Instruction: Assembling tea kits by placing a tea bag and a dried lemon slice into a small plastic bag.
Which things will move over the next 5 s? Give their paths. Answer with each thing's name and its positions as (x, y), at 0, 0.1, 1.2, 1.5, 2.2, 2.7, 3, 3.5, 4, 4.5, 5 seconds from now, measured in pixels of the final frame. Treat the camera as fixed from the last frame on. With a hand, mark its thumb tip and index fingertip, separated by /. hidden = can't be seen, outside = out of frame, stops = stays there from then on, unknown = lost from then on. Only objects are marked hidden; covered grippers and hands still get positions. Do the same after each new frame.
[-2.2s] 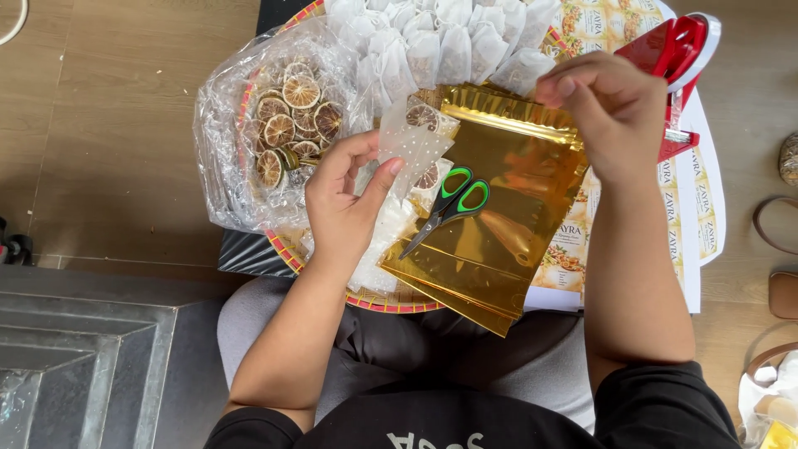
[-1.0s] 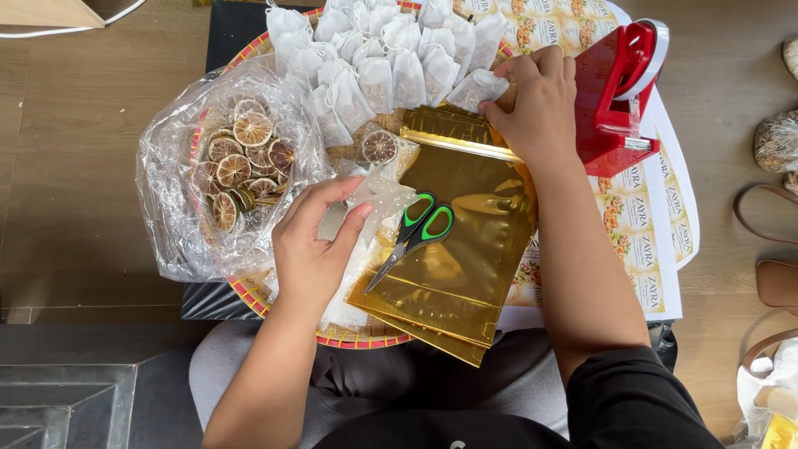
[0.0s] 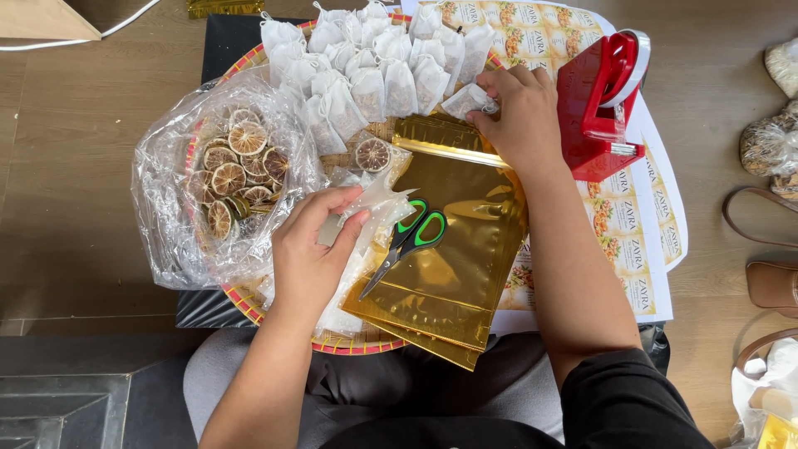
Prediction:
small clear dotted plastic bag: (378, 206) (380, 206) (372, 199) (373, 201) (371, 202) (380, 199) (385, 200) (375, 202) (381, 226) (394, 241) (391, 249)
white drawstring tea bag: (469, 102) (470, 104) (395, 171) (393, 174) (388, 182) (390, 186) (390, 193) (373, 207) (383, 233) (399, 252) (393, 261)
left hand: (364, 214)/(356, 193) (364, 215)/(356, 194) (361, 211)/(353, 190) (363, 211)/(353, 191) (360, 210)/(353, 193) (376, 217)/(360, 200) (381, 222)/(363, 200) (379, 223)/(358, 205) (392, 247)/(385, 199) (380, 237)/(378, 230) (376, 236)/(383, 230)
right hand: (472, 116)/(480, 81) (474, 117)/(478, 85) (413, 169)/(429, 141) (412, 169)/(427, 145) (414, 178)/(416, 153) (412, 182)/(421, 159) (412, 185)/(421, 171) (424, 168)/(394, 185) (407, 221)/(393, 213) (412, 242)/(408, 217) (416, 259)/(403, 237)

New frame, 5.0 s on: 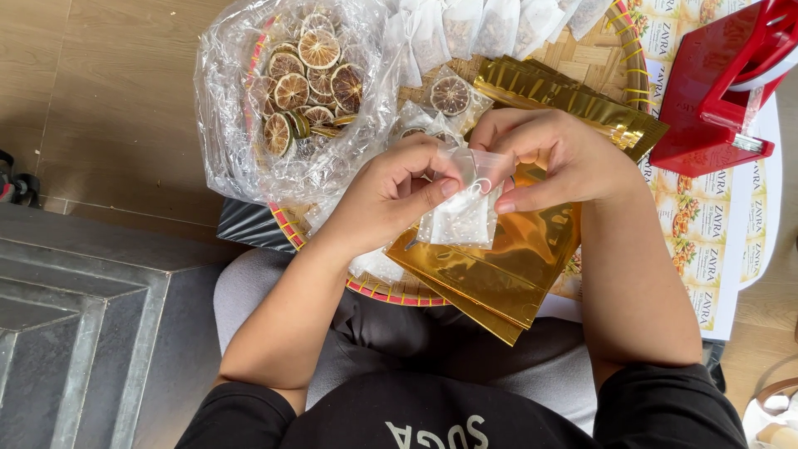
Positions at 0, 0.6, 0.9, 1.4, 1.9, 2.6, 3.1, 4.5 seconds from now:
small clear dotted plastic bag: (464, 200) (452, 187) (455, 171) (460, 169) (461, 171) (454, 181) (466, 183) (461, 158)
white drawstring tea bag: (461, 213) (449, 204) (453, 191) (456, 185) (458, 182) (451, 192) (459, 194) (455, 168)
left hand: (450, 182)/(458, 177) (448, 157)/(455, 163) (457, 174)/(459, 135) (452, 180)/(450, 139) (455, 185)/(456, 157) (460, 198)/(438, 173) (467, 201)/(466, 168) (434, 180)/(429, 151)
right hand: (491, 215)/(481, 189) (472, 205)/(473, 187) (474, 188)/(475, 174) (482, 183)/(478, 168) (493, 177)/(481, 148) (481, 189)/(470, 159) (482, 216)/(479, 180) (523, 151)/(511, 98)

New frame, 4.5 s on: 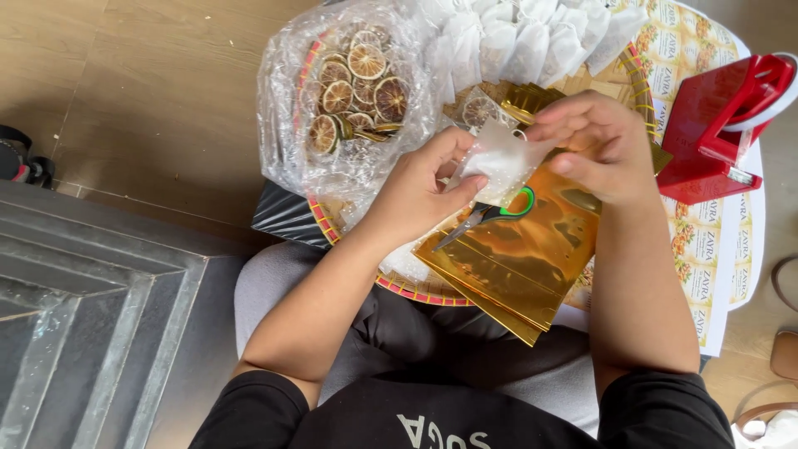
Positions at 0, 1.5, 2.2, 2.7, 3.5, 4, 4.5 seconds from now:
small clear dotted plastic bag: (503, 162) (311, 67) (339, 59) (506, 158) (499, 172) (501, 172) (509, 177)
white drawstring tea bag: (496, 171) (310, 81) (332, 80) (498, 174) (490, 186) (492, 195) (500, 200)
dried lemon slice: hidden hidden hidden (539, 110) (518, 158) (509, 170) (513, 184)
left hand: (475, 181)/(473, 154) (301, 97)/(280, 50) (325, 97)/(294, 46) (484, 186)/(490, 135) (484, 192)/(489, 143) (486, 191)/(495, 144) (495, 199)/(510, 139)
right hand: (556, 161)/(547, 114) (404, 108)/(422, 114) (417, 88)/(424, 80) (559, 122)/(557, 95) (541, 160)/(536, 138) (534, 188)/(520, 158) (518, 191)/(524, 173)

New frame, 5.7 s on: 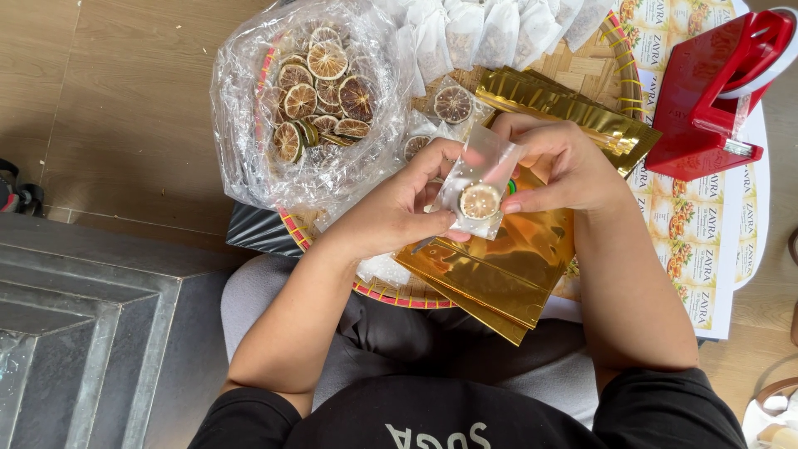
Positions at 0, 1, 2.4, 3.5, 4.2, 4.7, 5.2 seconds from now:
small clear dotted plastic bag: (476, 186) (475, 185) (472, 156) (474, 142) (473, 144) (479, 140) (482, 139)
white drawstring tea bag: (468, 212) (464, 210) (464, 168) (472, 165) (470, 167) (475, 170) (482, 165)
left hand: (453, 219)/(479, 160) (467, 222)/(483, 155) (480, 198)/(464, 146) (458, 173)/(446, 125) (447, 158)/(454, 134) (453, 159)/(451, 140) (470, 152)/(485, 120)
right hand: (500, 215)/(496, 183) (493, 214)/(490, 195) (478, 179)/(485, 155) (489, 154)/(500, 126) (482, 154)/(503, 125) (488, 153)/(514, 87) (497, 145)/(512, 84)

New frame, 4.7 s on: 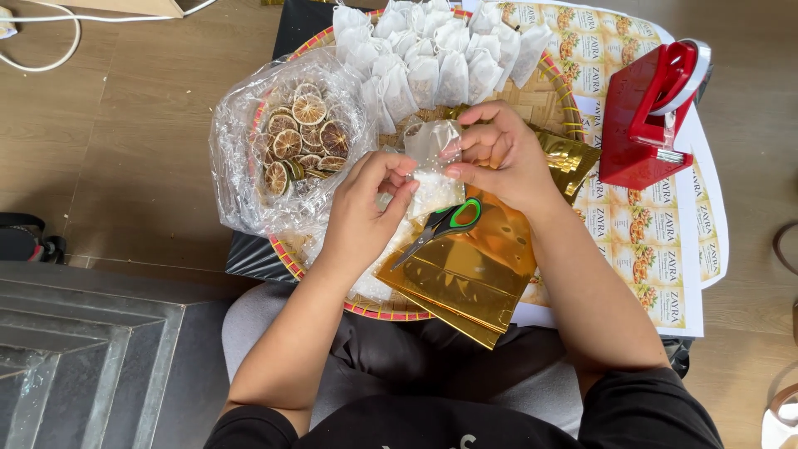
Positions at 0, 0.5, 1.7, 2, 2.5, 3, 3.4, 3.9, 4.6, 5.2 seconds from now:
small clear dotted plastic bag: (434, 166) (437, 165) (436, 172) (433, 167) (441, 162) (432, 175) (431, 184) (430, 174) (433, 183) (434, 186)
left hand: (412, 183)/(407, 167) (423, 175)/(431, 148) (412, 169)/(408, 145) (411, 171)/(392, 140) (428, 181)/(406, 140) (425, 176)/(420, 165) (420, 173)/(413, 170) (419, 172)/(409, 173) (423, 177)/(416, 172) (419, 179)/(416, 168)
right hand: (445, 176)/(460, 121) (453, 169)/(460, 119) (456, 170)/(459, 149) (458, 179)/(456, 148) (456, 178)/(456, 157) (455, 183)/(453, 165) (457, 175)/(457, 160) (453, 189)/(451, 162) (457, 188)/(449, 165) (457, 176)/(454, 159)

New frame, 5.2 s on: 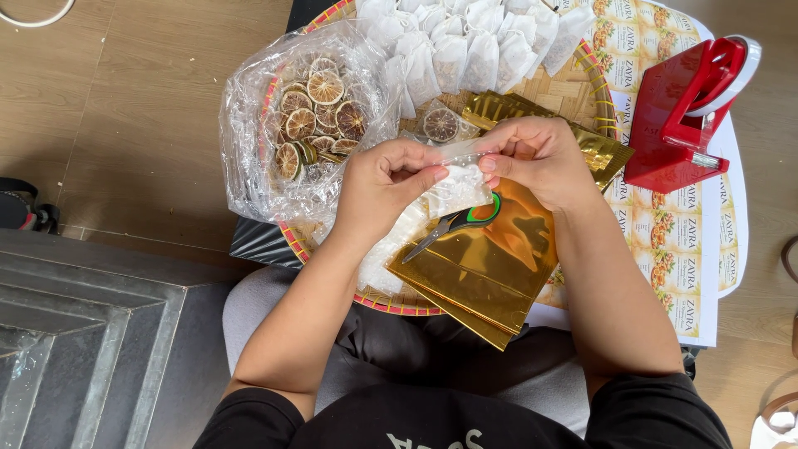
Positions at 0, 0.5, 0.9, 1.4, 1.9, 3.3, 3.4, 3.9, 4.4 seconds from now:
small clear dotted plastic bag: (456, 177) (462, 181) (469, 181) (463, 180) (456, 180) (465, 162) (464, 163) (456, 169) (454, 170)
white drawstring tea bag: (458, 188) (462, 187) (469, 184) (463, 183) (456, 182) (465, 163) (464, 165) (454, 170) (453, 171)
left hand: (442, 169)/(439, 157) (439, 172)/(444, 156) (434, 175)/(445, 170) (430, 172)/(442, 178) (423, 173)/(438, 179) (459, 191)/(445, 152) (451, 184)/(437, 166) (459, 190)/(444, 162) (452, 186)/(443, 168)
right hand: (481, 168)/(478, 150) (486, 163)/(483, 146) (491, 164)/(489, 154) (485, 162)/(481, 174) (483, 182)/(480, 164) (479, 167)/(490, 146) (478, 168)/(489, 147) (469, 176)/(479, 156) (468, 177)/(483, 152)

